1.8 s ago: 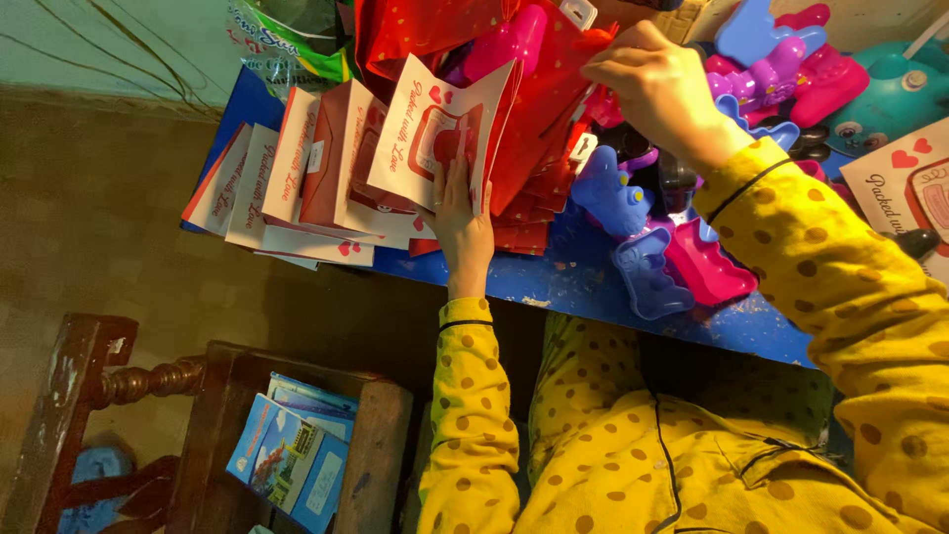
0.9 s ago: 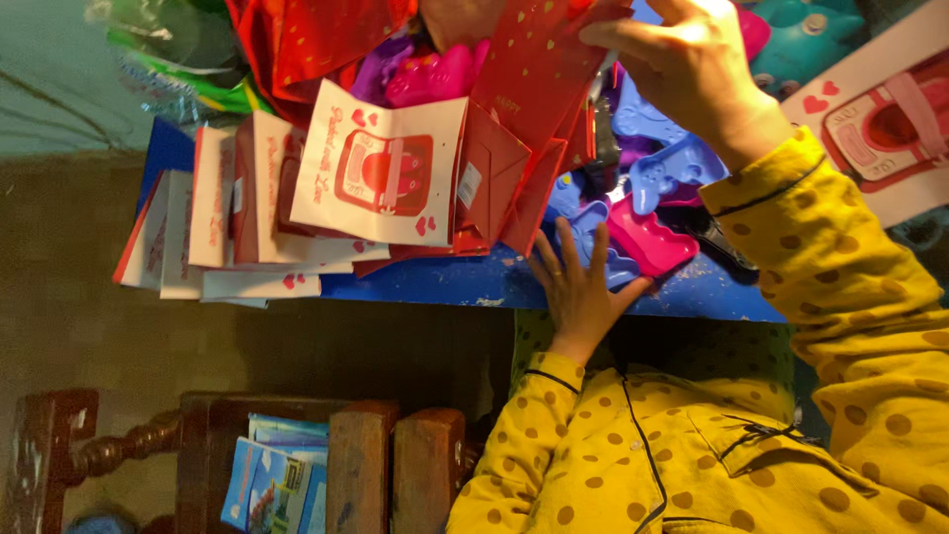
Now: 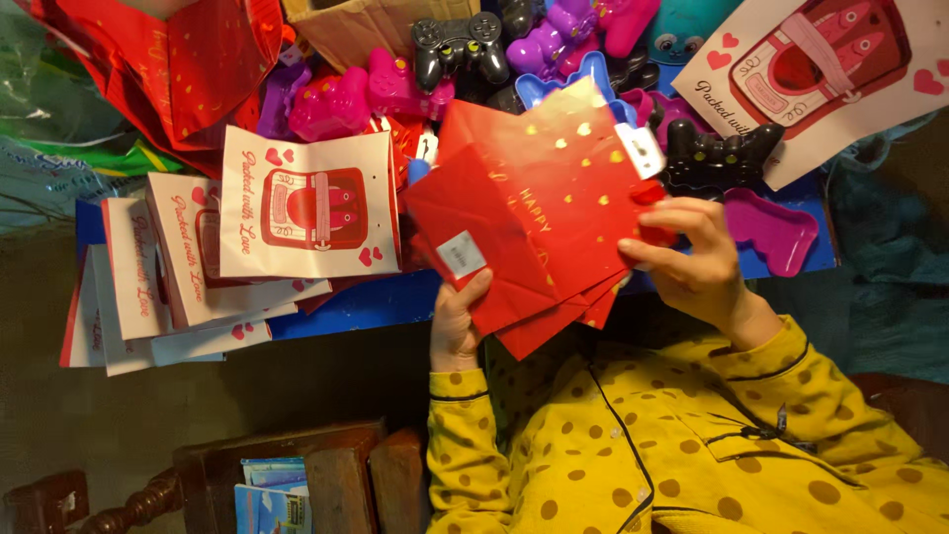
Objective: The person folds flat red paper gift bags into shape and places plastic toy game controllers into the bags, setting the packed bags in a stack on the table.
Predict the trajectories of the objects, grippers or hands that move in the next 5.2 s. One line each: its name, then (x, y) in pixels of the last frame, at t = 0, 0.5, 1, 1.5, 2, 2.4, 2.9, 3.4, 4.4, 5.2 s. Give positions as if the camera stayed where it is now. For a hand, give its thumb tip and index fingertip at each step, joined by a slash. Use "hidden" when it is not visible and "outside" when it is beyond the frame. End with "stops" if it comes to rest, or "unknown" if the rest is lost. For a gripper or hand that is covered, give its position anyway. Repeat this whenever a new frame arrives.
bunch of flat red gift bags: (531, 220) (577, 268) (560, 273) (546, 297) (531, 282) (514, 246) (656, 114) (701, 115) (582, 248) (592, 286)
red gift bag with gold hearts: hidden hidden hidden hidden hidden hidden hidden hidden (588, 241) (592, 283)
pink toy controller shell: (570, 206) (570, 206) (570, 206) (570, 206) (570, 206) (570, 206) (570, 206) (589, 207) (521, 136) (521, 154)
blue toy controller shell: (527, 239) (527, 239) (527, 239) (527, 239) (527, 239) (527, 239) (527, 239) (524, 225) (454, 164) (463, 169)
left hand: (486, 274)/(474, 241) (473, 300)/(491, 279) (507, 332)/(410, 310) (485, 393)/(382, 350) (470, 355)/(381, 320) (448, 285)/(369, 280) (506, 242)/(414, 228) (594, 254)/(586, 228) (524, 210)/(518, 189) (549, 225)/(524, 167)
right hand: (649, 251)/(632, 242) (635, 264)/(686, 173) (620, 277)/(668, 187) (629, 265)/(640, 188) (609, 247)/(625, 189) (584, 245)/(591, 167) (751, 145)/(795, 106) (771, 133)/(802, 91) (647, 229)/(650, 187) (649, 263)/(648, 217)

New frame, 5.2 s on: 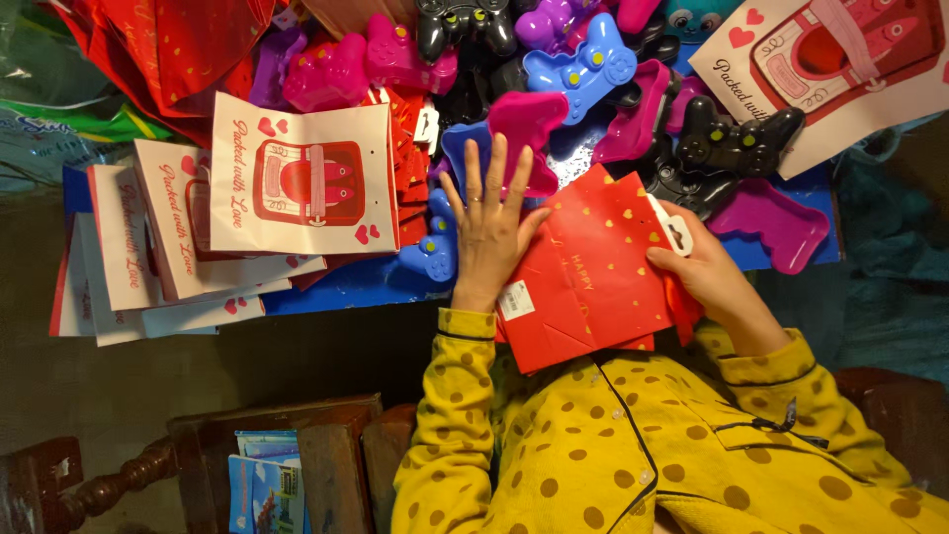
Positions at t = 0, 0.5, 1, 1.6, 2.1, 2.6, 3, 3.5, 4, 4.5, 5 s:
bunch of flat red gift bags: (590, 274) (580, 265) (577, 266) (555, 202) stops
red gift bag with gold hearts: (590, 270) (583, 255) (578, 255) (651, 215) (606, 225) (604, 235) (578, 224) (591, 225) (603, 229) (585, 258) (640, 227)
pink toy controller shell: (525, 136) (550, 188) (536, 150) (436, 123) stops
blue toy controller shell: (464, 151) (478, 181) stops
left hand: (550, 211)/(527, 149) (562, 244)/(549, 195) (528, 189)/(527, 153) (620, 243)/(606, 206) (629, 274)/(590, 222) (595, 299)/(586, 265) (604, 278)/(601, 249) (595, 267)/(591, 221) (586, 260)/(595, 226) (536, 239)/(522, 226) (582, 244)/(568, 232)
right hand: (649, 253)/(651, 206) (622, 230)/(636, 191) (645, 223)/(650, 188) (731, 190)/(722, 156) (668, 276)/(659, 209) (621, 256)/(614, 226) (614, 247)/(598, 199) (614, 246)/(628, 181) (634, 247)/(649, 204) (624, 287)/(621, 275) (630, 309)/(620, 292)

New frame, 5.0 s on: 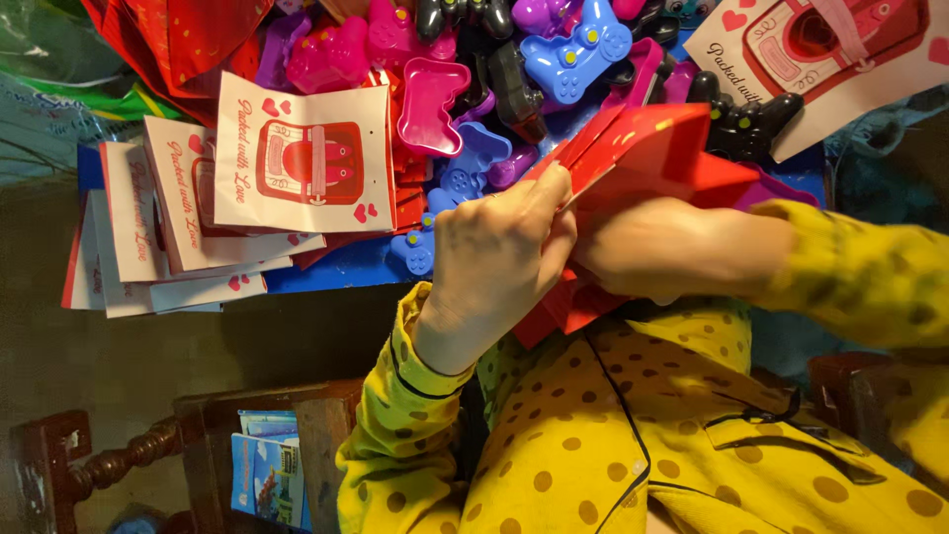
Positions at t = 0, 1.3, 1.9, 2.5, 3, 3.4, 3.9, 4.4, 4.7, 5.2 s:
red gift bag with gold hearts: (623, 200) (590, 263) (578, 233) (577, 234) (527, 255) (561, 253) (574, 237) (570, 228) (570, 219) (560, 235)
purple toy game controller: (549, 13) (549, 13) outside outside (609, 243) (531, 235) (536, 230) (539, 228) (524, 209) (520, 218)
left hand: (562, 211)/(548, 199) (507, 234)/(527, 195) (519, 235)/(530, 196) (502, 236)/(514, 196) (501, 218)/(501, 191) (472, 210)/(469, 192) (505, 214)/(498, 201) (503, 215)/(499, 199) (479, 200)/(476, 184) (496, 205)/(494, 187)

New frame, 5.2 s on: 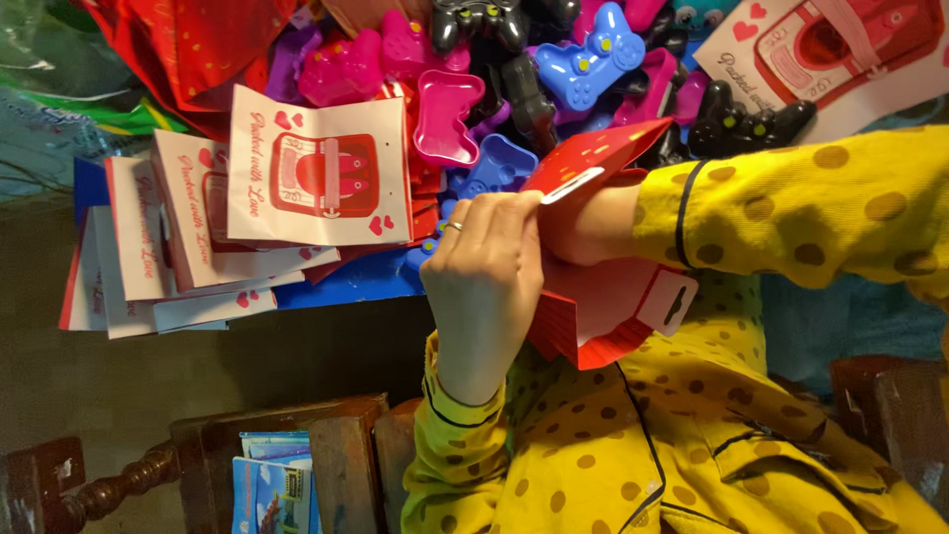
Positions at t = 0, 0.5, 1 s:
red gift bag with gold hearts: (601, 245) (609, 219) (590, 209)
purple toy game controller: (544, 229) (541, 239) (537, 249)
left hand: (533, 215)/(533, 197) (517, 206)/(514, 193) (494, 197)/(492, 184)
right hand: (559, 239)/(542, 220) (534, 236)/(523, 221) (529, 221)/(525, 211)

